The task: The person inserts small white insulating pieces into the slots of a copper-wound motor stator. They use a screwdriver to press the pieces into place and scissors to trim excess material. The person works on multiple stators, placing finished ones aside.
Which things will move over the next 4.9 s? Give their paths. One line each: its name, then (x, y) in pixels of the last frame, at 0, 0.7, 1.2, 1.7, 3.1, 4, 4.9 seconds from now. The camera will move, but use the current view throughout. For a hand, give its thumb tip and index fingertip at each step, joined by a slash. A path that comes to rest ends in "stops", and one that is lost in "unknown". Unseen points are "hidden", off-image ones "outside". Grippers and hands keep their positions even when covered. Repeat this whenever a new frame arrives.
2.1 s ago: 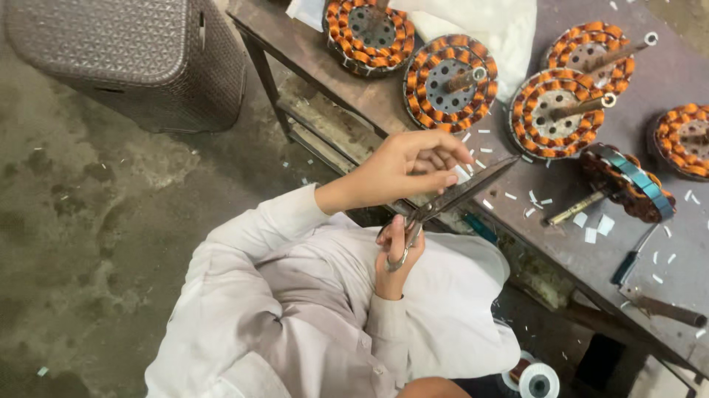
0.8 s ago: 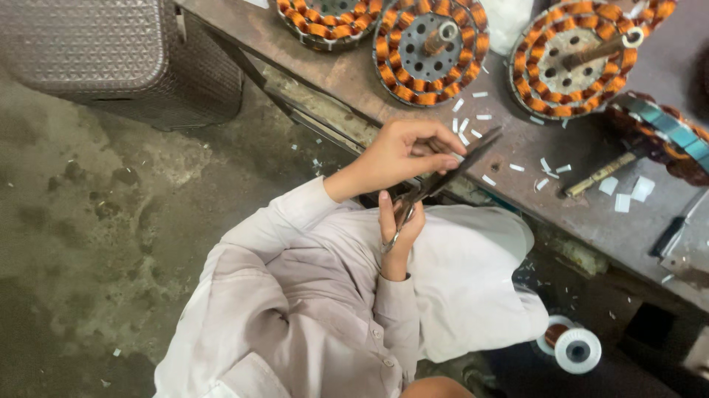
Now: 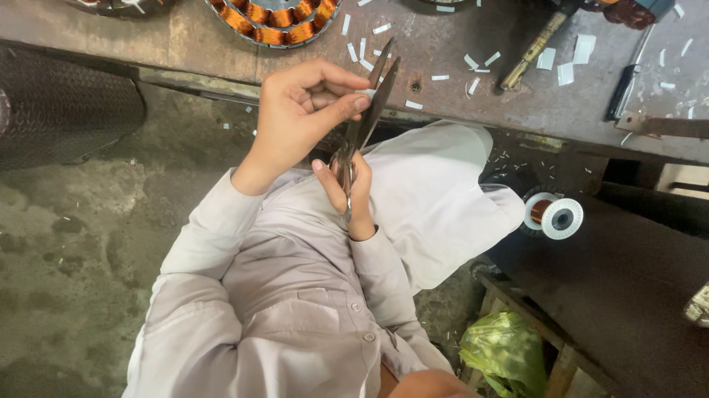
metal scissors: (354, 133) (354, 135) (351, 135) (351, 135) (360, 261) stops
small white insulating piece: (364, 95) (369, 97) (364, 93) (367, 98) (414, 143) (661, 69) (618, 62)
copper-wound stator with teal rim: (631, 8) (631, 8) (631, 8) (631, 8) (631, 8) outside outside
left hand: (361, 102)/(360, 84) (357, 103)/(361, 84) (356, 101)/(361, 80) (357, 106)/(361, 83) (402, 140)/(417, 126) (609, 58)/outside (603, 49)/(665, 10)
right hand: (312, 157)/(332, 165) (315, 158)/(334, 170) (308, 160)/(329, 168) (314, 164)/(334, 174) (420, 232)/(419, 208) (658, 74)/(687, 71) (601, 83)/(627, 64)

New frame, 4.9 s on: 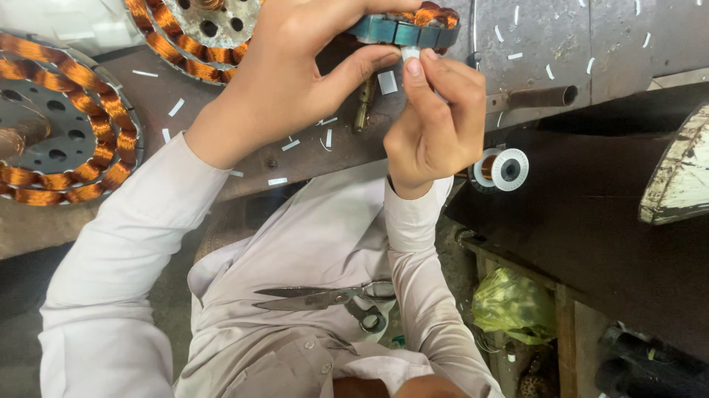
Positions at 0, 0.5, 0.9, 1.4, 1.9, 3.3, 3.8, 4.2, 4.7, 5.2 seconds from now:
small white insulating piece: (410, 53) (413, 52) (416, 49) (415, 56) (415, 56) (416, 50) (423, 55) (424, 51) hidden hidden
small white insulating piece: (399, 81) (399, 81) (399, 81) (399, 81) (399, 81) (399, 81) (399, 81) (399, 81) (399, 81) (414, 80)
left hand: (382, 57)/(401, 8) (382, 59)/(403, 14) (380, 61)/(398, 12) (383, 64)/(405, 14) (379, 65)/(402, 13) (399, 56)/(377, 8) (401, 61)/outside (402, 55)/outside (403, 59)/(399, 13) (411, 64)/(406, 8)
right hand: (415, 71)/(412, 60) (415, 76)/(412, 58) (414, 73)/(410, 50) (421, 87)/(414, 59) (424, 83)/(414, 63) (393, 62)/outside (390, 69)/outside (388, 60)/outside (434, 92)/(463, 47) (417, 97)/(427, 83)

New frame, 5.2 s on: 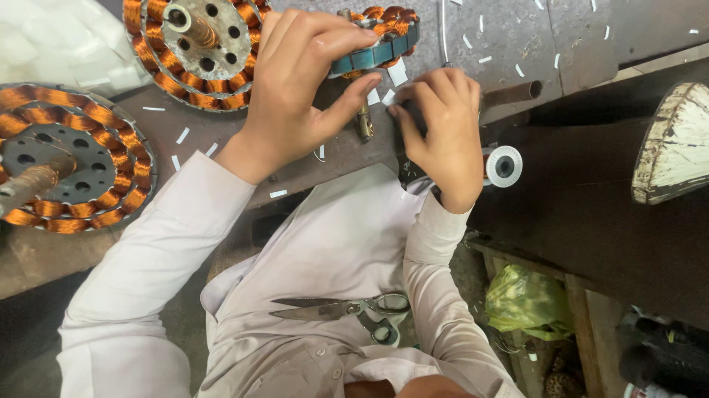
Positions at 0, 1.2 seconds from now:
small white insulating piece: (389, 97) (394, 145)
left hand: (379, 84)/(365, 40) (382, 40)/(370, 35)
right hand: (396, 112)/(403, 99) (398, 162)/(387, 155)

